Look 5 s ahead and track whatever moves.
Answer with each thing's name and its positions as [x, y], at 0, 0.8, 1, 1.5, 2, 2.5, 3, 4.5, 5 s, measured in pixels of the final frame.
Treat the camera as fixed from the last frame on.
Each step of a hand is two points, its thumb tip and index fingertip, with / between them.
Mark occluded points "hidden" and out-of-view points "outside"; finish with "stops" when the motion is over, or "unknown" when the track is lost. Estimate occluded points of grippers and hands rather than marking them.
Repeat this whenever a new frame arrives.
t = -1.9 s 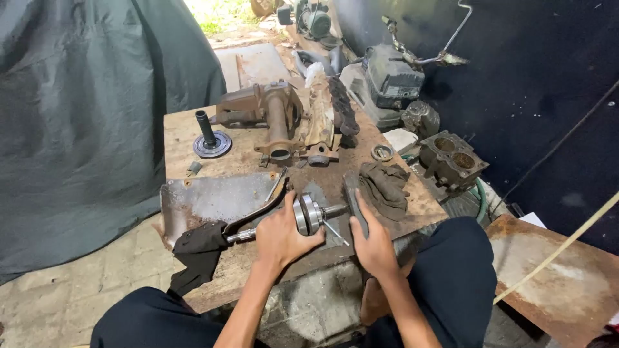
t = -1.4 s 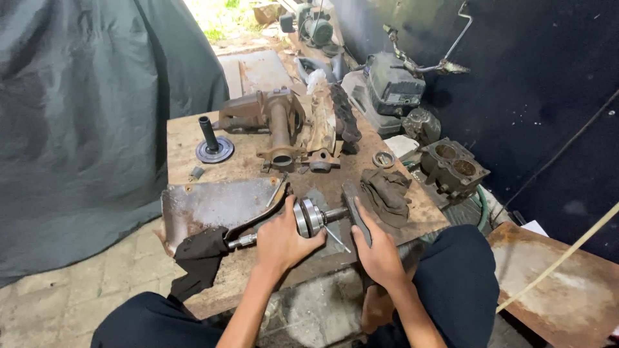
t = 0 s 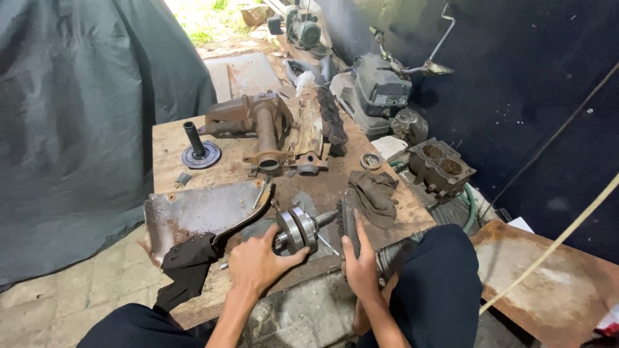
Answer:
wire brush with wooden handle: [350, 222] [347, 219] [354, 225] [381, 226] [363, 224] [380, 207] [374, 209] [350, 232] [354, 237]
left hand: [310, 254]/[271, 235] [311, 258]/[271, 231] [307, 252]/[269, 236] [311, 240]/[275, 235] [316, 235]/[280, 224] [318, 246]/[283, 217] [319, 247]/[285, 217] [322, 243]/[289, 212] [324, 243]/[294, 214]
right hand: [346, 242]/[354, 215] [342, 243]/[353, 220] [349, 241]/[359, 214] [377, 238]/[393, 214] [359, 245]/[374, 214] [376, 226]/[391, 198] [375, 228]/[388, 204] [350, 241]/[350, 212] [355, 249]/[354, 215]

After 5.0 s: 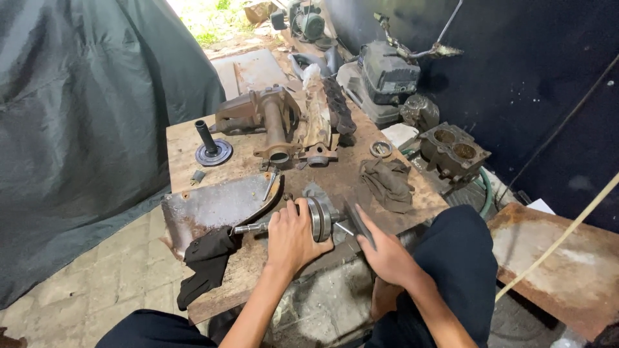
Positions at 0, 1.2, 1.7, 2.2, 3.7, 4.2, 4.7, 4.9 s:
wire brush with wooden handle: [361, 227] [357, 223] [361, 229] [363, 236] [364, 240] [360, 226] [353, 212] [366, 245]
right hand: [362, 239]/[359, 205] [360, 239]/[359, 209] [362, 250]/[365, 217] [366, 258]/[368, 223] [367, 263]/[366, 227] [362, 239]/[359, 212] [354, 229]/[354, 202] [369, 268]/[368, 235]

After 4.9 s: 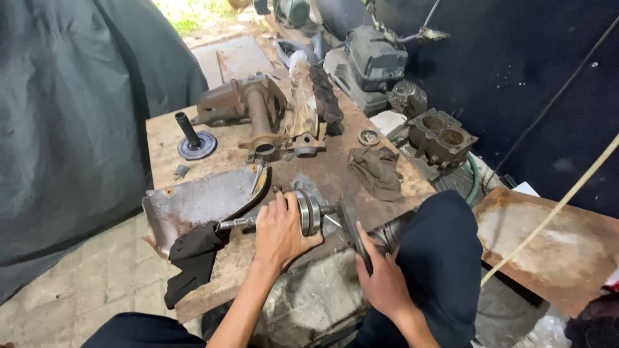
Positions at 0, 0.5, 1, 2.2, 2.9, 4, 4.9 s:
wire brush with wooden handle: [356, 235] [353, 230] [356, 236] [353, 231] [353, 222] [387, 180] [374, 156]
right hand: [359, 258]/[357, 225] [357, 253]/[357, 218] [359, 260]/[360, 224] [353, 252]/[355, 217] [357, 240]/[354, 208] [383, 215]/[386, 198] [371, 176]/[385, 165]

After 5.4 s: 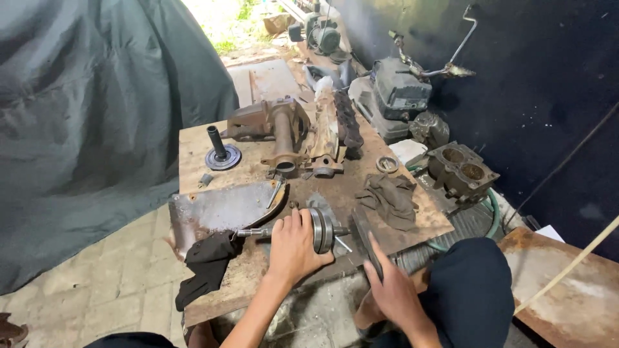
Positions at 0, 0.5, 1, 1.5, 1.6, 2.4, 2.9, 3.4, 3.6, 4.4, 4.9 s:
wire brush with wooden handle: [368, 244] [370, 236] [365, 233] [364, 229] [360, 214] [366, 233] [365, 226] [365, 230] [375, 248] [376, 235] [392, 251]
left hand: [333, 249]/[302, 220] [333, 250]/[302, 210] [331, 251]/[302, 209] [332, 253]/[302, 210] [333, 253]/[301, 208] [331, 252]/[301, 209] [333, 254]/[303, 209] [332, 256]/[303, 210] [332, 256]/[307, 209] [332, 250]/[306, 206] [331, 247]/[305, 213]
right hand: [368, 267]/[371, 235] [374, 260]/[372, 228] [368, 254]/[363, 221] [365, 245]/[367, 221] [363, 231]/[365, 208] [371, 252]/[373, 227] [369, 243]/[373, 221] [370, 249]/[373, 224] [379, 275]/[382, 246] [381, 253]/[381, 233] [400, 280]/[402, 252]

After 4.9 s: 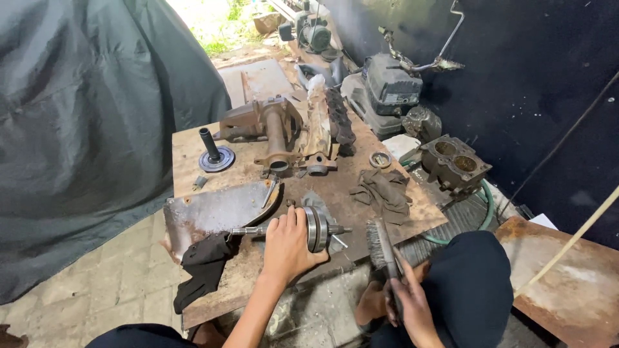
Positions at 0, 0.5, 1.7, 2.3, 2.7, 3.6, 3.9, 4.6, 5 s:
wire brush with wooden handle: [386, 252] [356, 232] [363, 244] [357, 242] [364, 245] [359, 238] [356, 227] [363, 251] [356, 230]
right hand: [394, 281]/[396, 253] [359, 252]/[356, 223] [366, 264]/[364, 234] [360, 264]/[358, 231] [366, 264]/[371, 238] [360, 264]/[363, 231] [358, 251]/[360, 218] [366, 277]/[370, 241] [359, 254]/[359, 222]

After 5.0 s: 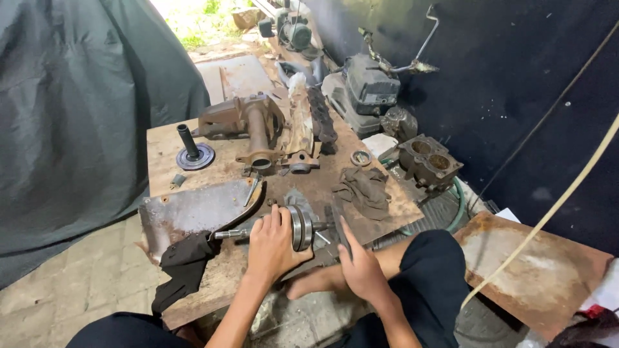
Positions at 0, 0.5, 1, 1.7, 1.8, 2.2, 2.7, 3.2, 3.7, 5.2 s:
wire brush with wooden handle: [339, 227] [366, 242] [338, 220] [347, 245] [346, 237] [350, 240] [360, 256] [352, 232] [335, 205] [350, 238]
left hand: [312, 246]/[280, 209] [306, 249]/[271, 209] [306, 246]/[266, 223] [308, 249]/[268, 226] [306, 251]/[269, 223] [305, 255]/[272, 221] [307, 246]/[268, 225] [309, 242]/[266, 218] [306, 245]/[272, 227] [303, 243]/[271, 223]
right hand: [343, 250]/[343, 220] [368, 267]/[371, 238] [340, 247]/[339, 213] [345, 268]/[347, 236] [346, 259]/[346, 226] [348, 262]/[351, 232] [359, 280]/[364, 253] [352, 255]/[364, 222] [338, 221]/[335, 195] [353, 254]/[355, 228]

